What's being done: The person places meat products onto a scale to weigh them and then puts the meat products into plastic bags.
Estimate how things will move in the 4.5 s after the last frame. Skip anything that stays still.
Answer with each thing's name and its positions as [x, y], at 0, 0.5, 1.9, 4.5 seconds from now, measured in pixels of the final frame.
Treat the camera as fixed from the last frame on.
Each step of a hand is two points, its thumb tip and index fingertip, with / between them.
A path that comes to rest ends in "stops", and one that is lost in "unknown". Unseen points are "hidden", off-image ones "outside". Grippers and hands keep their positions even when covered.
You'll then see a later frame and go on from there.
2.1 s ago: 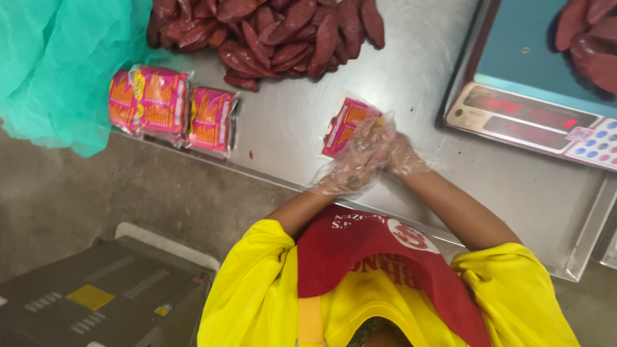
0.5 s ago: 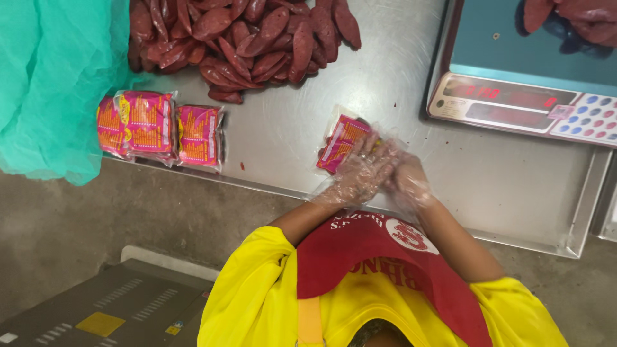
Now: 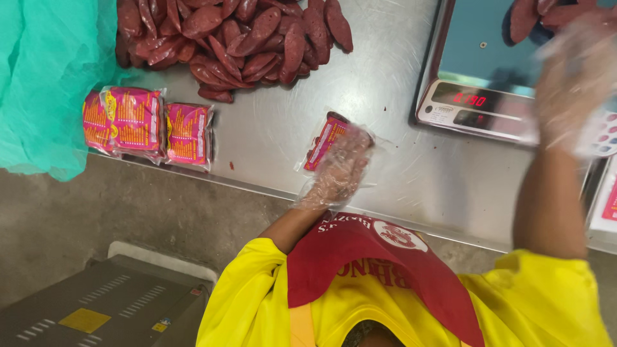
left hand: [365, 161]/[369, 137] [359, 159]/[363, 143] [374, 157]/[358, 124] [373, 163]/[363, 130]

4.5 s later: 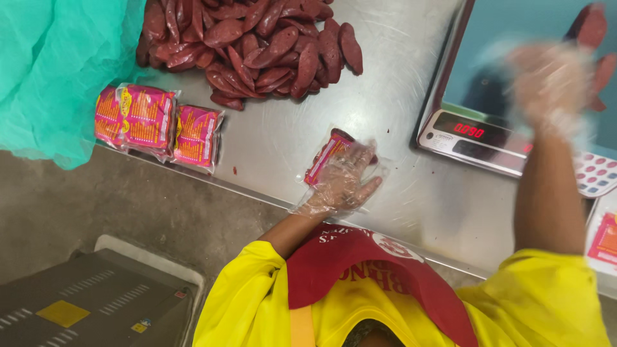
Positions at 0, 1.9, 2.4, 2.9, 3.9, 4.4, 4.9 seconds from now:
pink printed plastic bag: [336, 160] [334, 152] [336, 149] [339, 157] [335, 157] [354, 183] [388, 201]
left hand: [377, 181]/[369, 148] [375, 183]/[356, 141] [372, 172]/[368, 145] [386, 178]/[363, 137] [383, 171]/[381, 144] [378, 137]/[376, 134] [372, 192]/[381, 158]

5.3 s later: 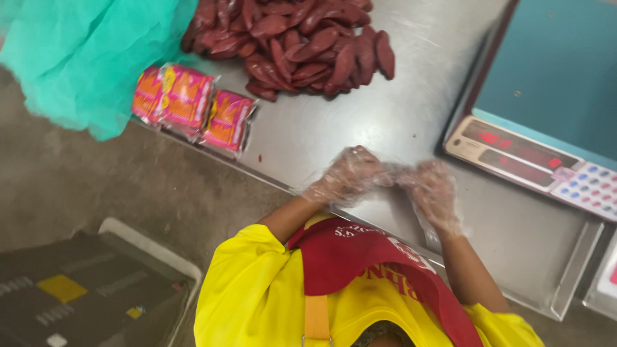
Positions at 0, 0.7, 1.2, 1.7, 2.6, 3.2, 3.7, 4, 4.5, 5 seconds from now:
pink printed plastic bag: [395, 176] [380, 165] [200, 92] [148, 48] [163, 45] stops
handful of red meat slices: hidden hidden hidden [395, 78] [394, 90] [587, 62] [569, 77] stops
red meat slice: hidden hidden hidden hidden hidden hidden outside outside outside [425, 181]
left hand: [383, 179]/[392, 176] [384, 167]/[394, 151] [191, 76]/[199, 73] [149, 39]/[142, 53] [405, 69]/[402, 64] outside [417, 62]/[416, 58] [370, 129]/[359, 148] [403, 149]/[393, 168] [422, 195]/[417, 187]
right hand: [401, 183]/[404, 177] [417, 151]/[411, 161] [430, 100]/[424, 94] [400, 44]/[414, 35] [415, 73]/[412, 67] outside outside outside [578, 158]/[594, 142] [456, 204]/[454, 194]

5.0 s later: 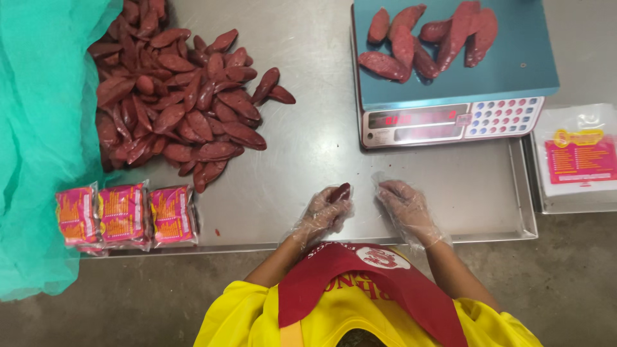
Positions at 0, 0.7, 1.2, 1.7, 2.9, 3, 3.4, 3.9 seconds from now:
pink printed plastic bag: [580, 154] [560, 145] [432, 188] [289, 171] [254, 181] [251, 181] [257, 178] [263, 179]
red meat slice: [482, 37] [482, 37] [482, 37] [482, 37] [327, 190] [316, 199] hidden hidden
left hand: [350, 202]/[348, 195] [221, 155]/[216, 145] [343, 172]/[348, 174] [280, 175]/[283, 176] [319, 188]/[321, 168] [315, 190]/[319, 169] [326, 195]/[327, 173] [319, 194]/[319, 172]
right hand: [380, 194]/[377, 184] [545, 165]/[547, 161] [471, 175]/[469, 171] [403, 117]/[403, 108] [343, 197]/[341, 187] [331, 202]/[326, 194] [317, 188]/[306, 180] [376, 103]/[379, 97]

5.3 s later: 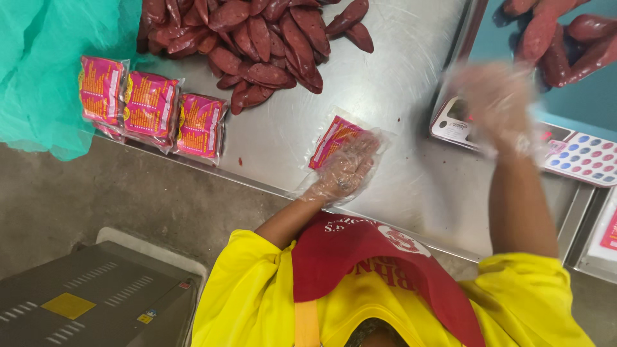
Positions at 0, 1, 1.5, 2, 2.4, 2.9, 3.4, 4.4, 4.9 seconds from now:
red meat slice: [593, 58] [593, 58] [593, 58] [537, 88] [392, 165] hidden hidden hidden hidden
red meat slice: [554, 60] [554, 60] [554, 60] [554, 60] [554, 60] [554, 60] [554, 60] [538, 59] hidden
red meat slice: [590, 27] [590, 27] [590, 27] [590, 27] [590, 27] [590, 27] [537, 83] hidden hidden
left hand: [371, 161]/[377, 139] [373, 169]/[382, 145] [364, 156]/[374, 136] [362, 152]/[367, 136] [381, 157]/[371, 125] [378, 162]/[368, 127] [371, 164]/[368, 131] [379, 165]/[371, 128] [377, 166]/[377, 137]
right hand: [480, 88]/[473, 79] [358, 171]/[358, 151] [485, 108]/[481, 104] [519, 113]/[521, 100] [391, 161]/[392, 156] [514, 84]/[512, 75] [553, 114]/[562, 98] [527, 86]/[541, 61] [372, 162]/[363, 149]

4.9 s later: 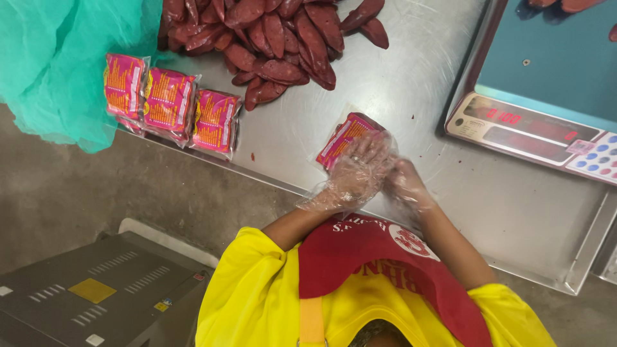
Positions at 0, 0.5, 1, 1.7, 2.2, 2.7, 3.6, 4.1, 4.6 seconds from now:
red meat slice: [613, 33] [608, 51] [605, 61] hidden hidden hidden hidden hidden hidden
red meat slice: [580, 5] [580, 5] [580, 5] [580, 5] [580, 5] [564, 64] hidden hidden hidden
red meat slice: [542, 3] [542, 3] [542, 3] [542, 3] [542, 3] [542, 3] [542, 3] [442, 41] hidden
left hand: [384, 171]/[386, 141] [379, 175]/[372, 139] [391, 173]/[370, 138] [389, 183]/[399, 153] [388, 178]/[372, 139] [372, 174]/[381, 144] [385, 176]/[378, 138] [368, 174]/[375, 137] [383, 180]/[383, 148]
right hand: [380, 167]/[371, 153] [593, 64]/[596, 61] [569, 123]/[573, 121] [380, 157]/[377, 151] [568, 43]/[584, 42] [581, 82]/[587, 73] [423, 168]/[408, 154] [454, 58]/[457, 45] [383, 191]/[375, 168]

